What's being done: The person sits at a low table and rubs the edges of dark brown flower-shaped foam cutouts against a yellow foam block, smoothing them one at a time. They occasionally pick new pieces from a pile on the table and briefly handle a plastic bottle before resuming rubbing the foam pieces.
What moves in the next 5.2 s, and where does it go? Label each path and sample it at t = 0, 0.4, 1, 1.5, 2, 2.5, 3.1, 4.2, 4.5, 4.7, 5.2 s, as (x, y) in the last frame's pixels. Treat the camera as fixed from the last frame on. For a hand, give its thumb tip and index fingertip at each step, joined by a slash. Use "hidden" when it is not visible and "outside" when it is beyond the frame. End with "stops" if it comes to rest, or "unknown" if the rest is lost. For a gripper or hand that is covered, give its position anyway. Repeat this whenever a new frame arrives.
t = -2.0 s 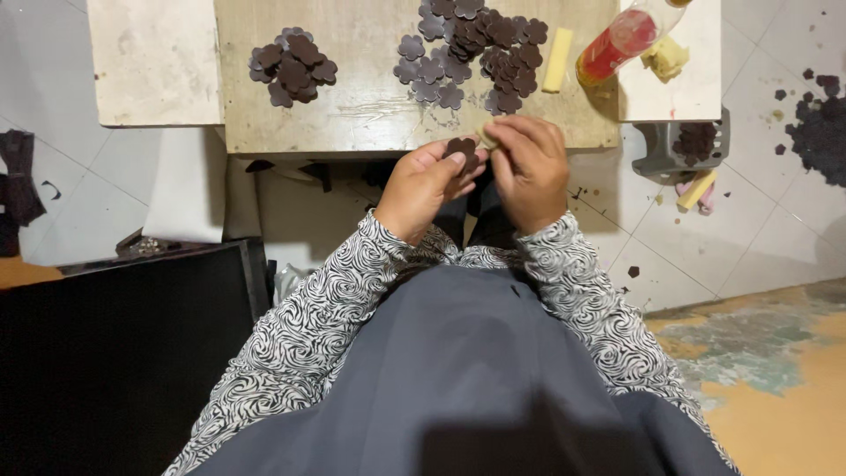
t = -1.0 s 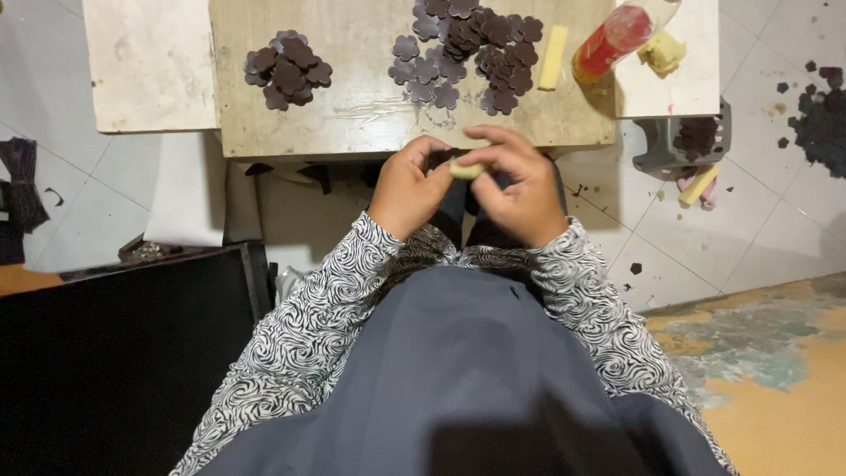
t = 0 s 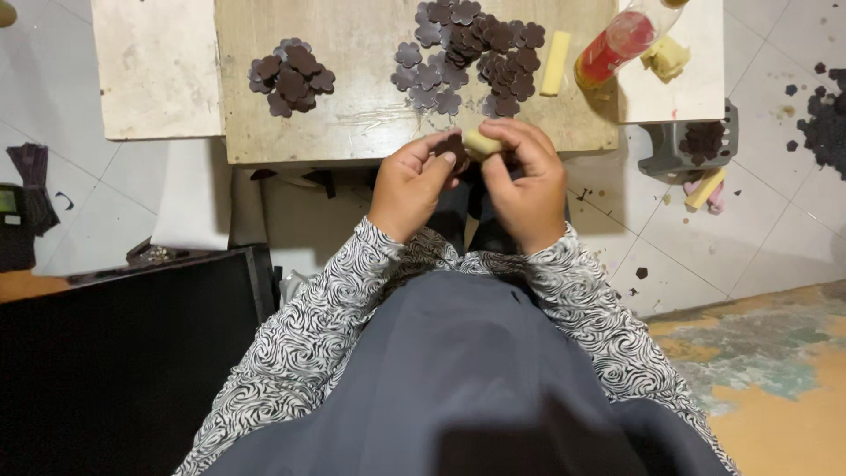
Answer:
small yellow foam sponge: (480, 141) (484, 154) (474, 155) (468, 164) (477, 162) (471, 159) hidden (442, 165) (432, 174) (455, 160) (468, 159)
dark brown flower cutout: (451, 152) (450, 154) (449, 164) (451, 163) (455, 155) (460, 165) (455, 153) (438, 172) (442, 171) (445, 170) (429, 163)
left hand: (448, 157)/(458, 138) (443, 162)/(455, 141) (438, 171)/(456, 148) (432, 159)/(455, 148) (436, 151)/(458, 138) (455, 164)/(472, 151) (433, 153)/(458, 142) (442, 180)/(453, 145) (443, 185)/(456, 148) (440, 186)/(452, 153) (421, 175)/(429, 155)
right hand: (490, 156)/(485, 130) (492, 155)/(488, 136) (483, 165)/(479, 141) (476, 173)/(474, 154) (483, 174)/(484, 158) (481, 170)/(478, 149) (450, 195)/(447, 176) (456, 172)/(447, 148) (453, 186)/(441, 166) (464, 167)/(458, 147) (477, 168)/(472, 147)

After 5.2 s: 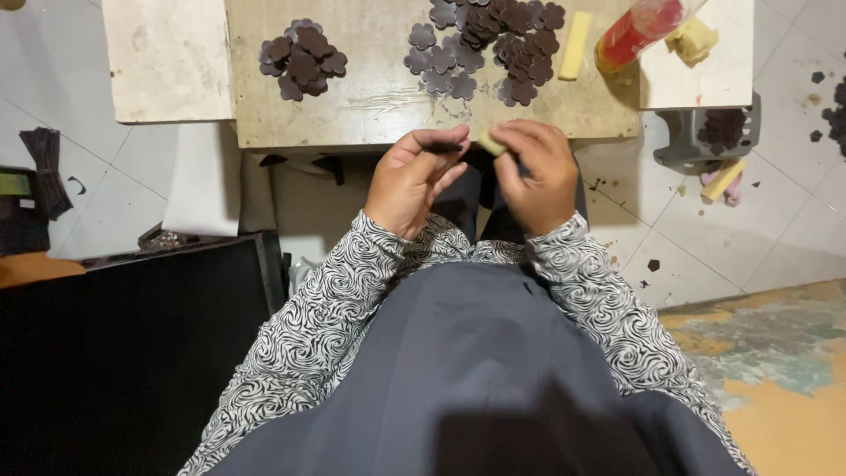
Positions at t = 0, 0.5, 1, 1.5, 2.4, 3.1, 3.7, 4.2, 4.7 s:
small yellow foam sponge: (489, 141) (463, 165) (459, 158) (463, 160) (460, 157) (459, 157) (469, 138) (471, 143) (489, 150)
left hand: (438, 159)/(447, 138) (445, 158)/(459, 119) (466, 167)/(480, 127) (467, 164)/(480, 125) (462, 169)/(454, 100) (425, 140)/(431, 104) (425, 150)/(420, 103) (423, 161)/(405, 109) (421, 151)/(421, 127)
right hand: (498, 152)/(494, 129) (469, 175)/(466, 154) (469, 167)/(466, 148) (472, 160)/(471, 146) (478, 166)/(477, 145) (465, 169)/(462, 153) (479, 155)/(472, 130) (476, 148)/(473, 125) (502, 161)/(496, 144)

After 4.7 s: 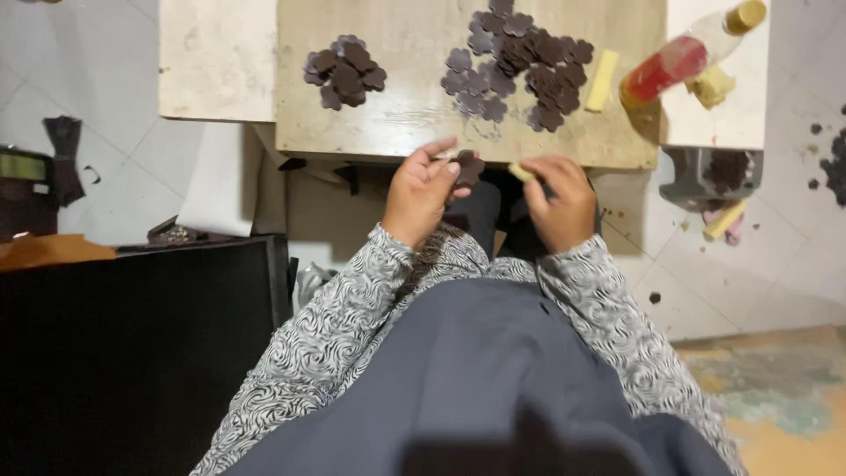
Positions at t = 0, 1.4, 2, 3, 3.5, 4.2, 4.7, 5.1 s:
small yellow foam sponge: (521, 172) (578, 171) (585, 166) (553, 160) (555, 160) (558, 155) stops
dark brown flower cutout: (459, 61) (459, 61) (469, 64) (454, 95) (451, 91) (456, 86) stops
left hand: (456, 167)/(456, 145) (505, 121)/(451, 58) (484, 66)/(471, 47) (463, 96)/(455, 86) (465, 92)/(452, 79) (470, 83)/(455, 68) (473, 79)/(458, 64) (467, 80)/(452, 66)
right hand: (533, 183)/(529, 167) (581, 174)/(579, 164) (588, 169)/(586, 154) (553, 160)/(555, 153) (555, 158)/(559, 148) (559, 150)/(561, 139) (562, 143)/(562, 132) (560, 139)/(560, 130)

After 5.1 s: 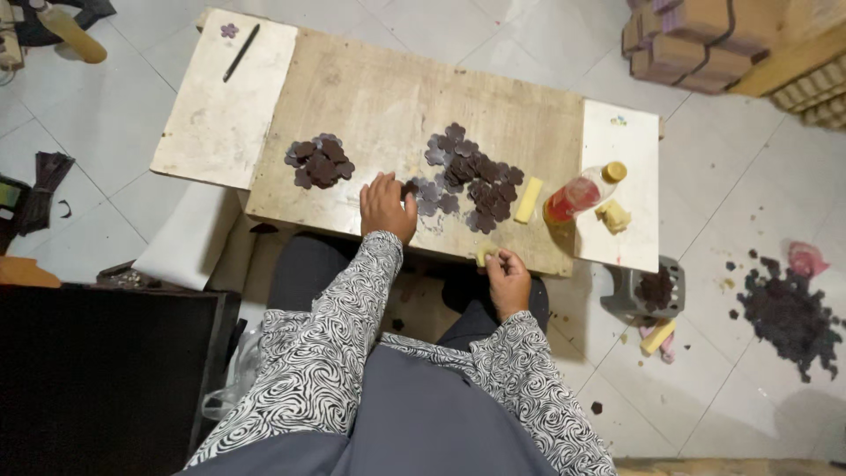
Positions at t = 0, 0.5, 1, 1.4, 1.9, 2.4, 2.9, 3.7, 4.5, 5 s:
small yellow foam sponge: (485, 255) (483, 254) (483, 252) (477, 264) (432, 270) (435, 260) (431, 269) (420, 231) (429, 235) (433, 242)
dark brown flower cutout: (408, 190) (407, 187) (406, 186) (403, 194) (400, 199) (401, 199) (394, 211) (412, 223) (408, 235) (406, 236)
left hand: (413, 190)/(402, 178) (410, 189)/(399, 175) (409, 180)/(399, 172) (409, 184)/(399, 173) (406, 195)/(395, 184) (412, 190)/(401, 171) (406, 196)/(391, 185) (413, 231)/(434, 219) (399, 244)/(419, 224) (389, 241)/(413, 229)
right hand: (485, 247)/(488, 240) (483, 240)/(488, 233) (484, 236)/(484, 228) (473, 245)/(477, 238) (422, 251)/(426, 251) (428, 229)/(436, 231) (418, 248)/(423, 252) (433, 249)/(430, 228) (446, 247)/(433, 227) (431, 256)/(430, 248)

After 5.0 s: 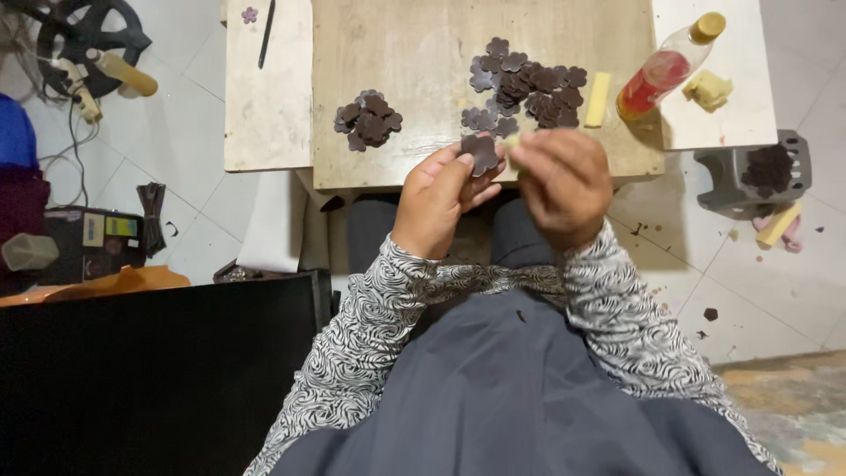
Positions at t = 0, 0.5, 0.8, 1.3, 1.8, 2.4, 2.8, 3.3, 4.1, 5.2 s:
small yellow foam sponge: (513, 145) (486, 168) (517, 150) (475, 161) (481, 167) (515, 158) (499, 169) (469, 169) (498, 160) (480, 173)
dark brown flower cutout: (478, 153) (479, 148) (477, 154) hidden hidden (479, 165) (473, 164) (472, 167) (471, 171) (468, 165)
left hand: (462, 164)/(483, 145) (471, 156)/(489, 145) (466, 162)/(485, 145) (480, 168)/(499, 152) (485, 172)/(501, 152) (470, 170)/(483, 151) (475, 175)/(470, 145) (476, 180)/(489, 164) (459, 182)/(478, 158) (460, 181)/(477, 150)
right hand: (513, 164)/(512, 151) (498, 180)/(493, 172) (513, 163)/(518, 153) (494, 176)/(492, 159) (490, 171)/(485, 152) (516, 163)/(511, 147) (504, 174)/(496, 158) (492, 182)/(483, 160) (505, 172)/(500, 148) (490, 187)/(486, 169)

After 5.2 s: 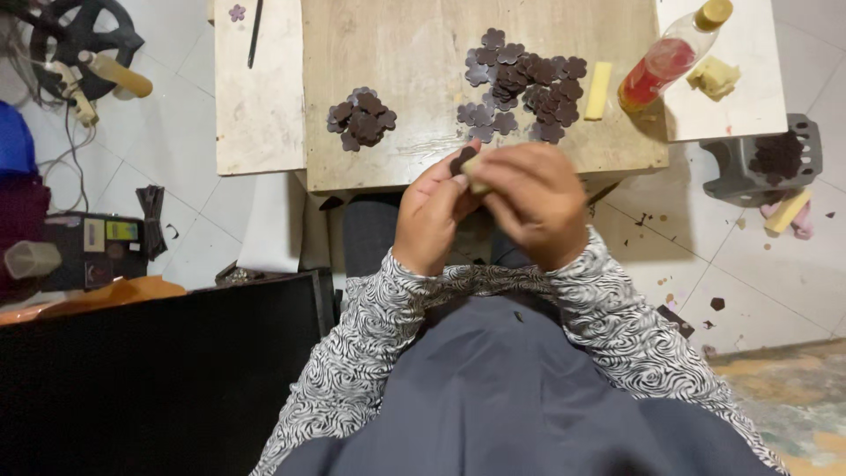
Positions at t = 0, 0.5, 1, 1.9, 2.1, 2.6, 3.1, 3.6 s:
small yellow foam sponge: (476, 172) (469, 180) (486, 153) (452, 184) (471, 180) (475, 160) (452, 168) (440, 187)
dark brown flower cutout: (464, 163) (458, 160) (477, 176) (450, 166) (439, 162) (445, 170) (442, 168) hidden
left hand: (457, 180)/(474, 147) (448, 173)/(467, 142) (469, 187)/(486, 161) (426, 164)/(458, 149) (413, 157)/(443, 141) (419, 161)/(454, 149) (427, 166)/(454, 151) (425, 169)/(454, 161)
right hand: (487, 187)/(482, 168) (472, 190)/(472, 175) (498, 162)/(486, 143) (461, 204)/(449, 192) (476, 189)/(471, 180) (477, 181)/(476, 172) (466, 192)/(460, 161) (466, 197)/(439, 175)

